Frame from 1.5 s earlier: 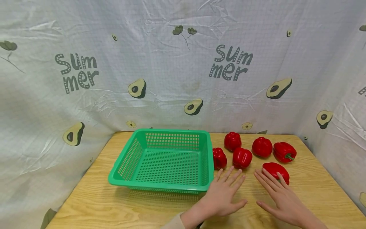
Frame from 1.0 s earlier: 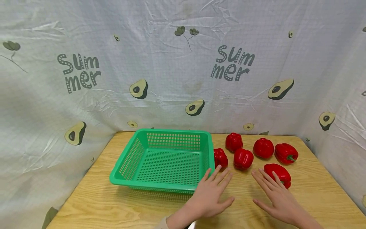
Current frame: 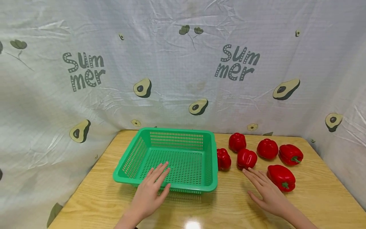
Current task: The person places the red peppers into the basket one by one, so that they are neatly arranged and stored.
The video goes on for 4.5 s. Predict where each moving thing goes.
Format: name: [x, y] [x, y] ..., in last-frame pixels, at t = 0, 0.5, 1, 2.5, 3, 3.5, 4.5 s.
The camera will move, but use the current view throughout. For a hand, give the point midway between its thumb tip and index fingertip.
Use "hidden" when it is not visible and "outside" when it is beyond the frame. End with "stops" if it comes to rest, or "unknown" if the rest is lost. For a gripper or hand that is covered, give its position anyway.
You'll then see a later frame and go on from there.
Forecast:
red bell pepper: [223, 159] [223, 159] [223, 159] [223, 159] [224, 158] [224, 158] [229, 154]
left hand: [168, 177] [141, 169] [131, 167] [126, 165] unknown
right hand: [241, 181] [238, 177] [233, 169] [218, 158] [218, 157] [220, 158] [224, 153]

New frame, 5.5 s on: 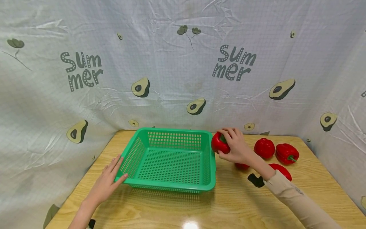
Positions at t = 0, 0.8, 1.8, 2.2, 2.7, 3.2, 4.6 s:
red bell pepper: [221, 143] [205, 140] [197, 144] [197, 147] [196, 150] stops
right hand: [215, 142] [199, 138] [191, 143] [190, 147] [191, 149] [190, 149] [230, 161]

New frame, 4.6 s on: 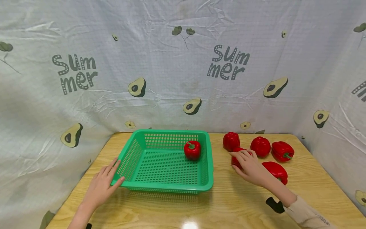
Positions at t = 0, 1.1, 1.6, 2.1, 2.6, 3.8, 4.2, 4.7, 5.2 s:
red bell pepper: [274, 174] [274, 174] [273, 173] [273, 173] [274, 173] [250, 166] [241, 163] [228, 157] [214, 149]
right hand: [227, 160] [267, 179] [268, 180] [267, 178] [267, 176] [245, 168] [235, 164] [222, 157] [207, 150]

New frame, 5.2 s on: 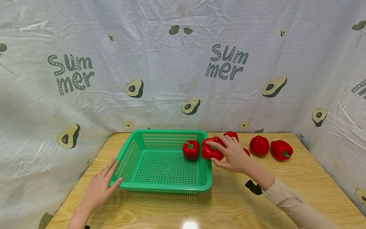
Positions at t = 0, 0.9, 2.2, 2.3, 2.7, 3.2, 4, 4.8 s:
red bell pepper: [213, 149] [196, 156] [192, 164] stops
right hand: [206, 151] [188, 157] [185, 163] [185, 163] [185, 163] [190, 159] [222, 154] [237, 145]

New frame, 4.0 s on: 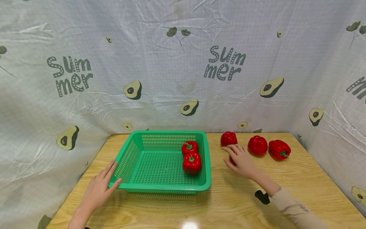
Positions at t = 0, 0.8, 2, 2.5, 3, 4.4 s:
red bell pepper: [236, 158] [236, 158] [238, 159] [236, 163] [236, 164] [225, 147]
right hand: [220, 154] [235, 145] [234, 154] [230, 161] [228, 162] [216, 144]

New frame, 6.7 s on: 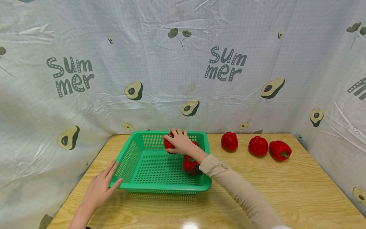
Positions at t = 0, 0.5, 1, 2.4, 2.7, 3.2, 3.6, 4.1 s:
red bell pepper: [172, 143] [174, 148] [174, 150] stops
right hand: [161, 144] [163, 151] [165, 154] [166, 149] [166, 147] [173, 144] [186, 143] [206, 142]

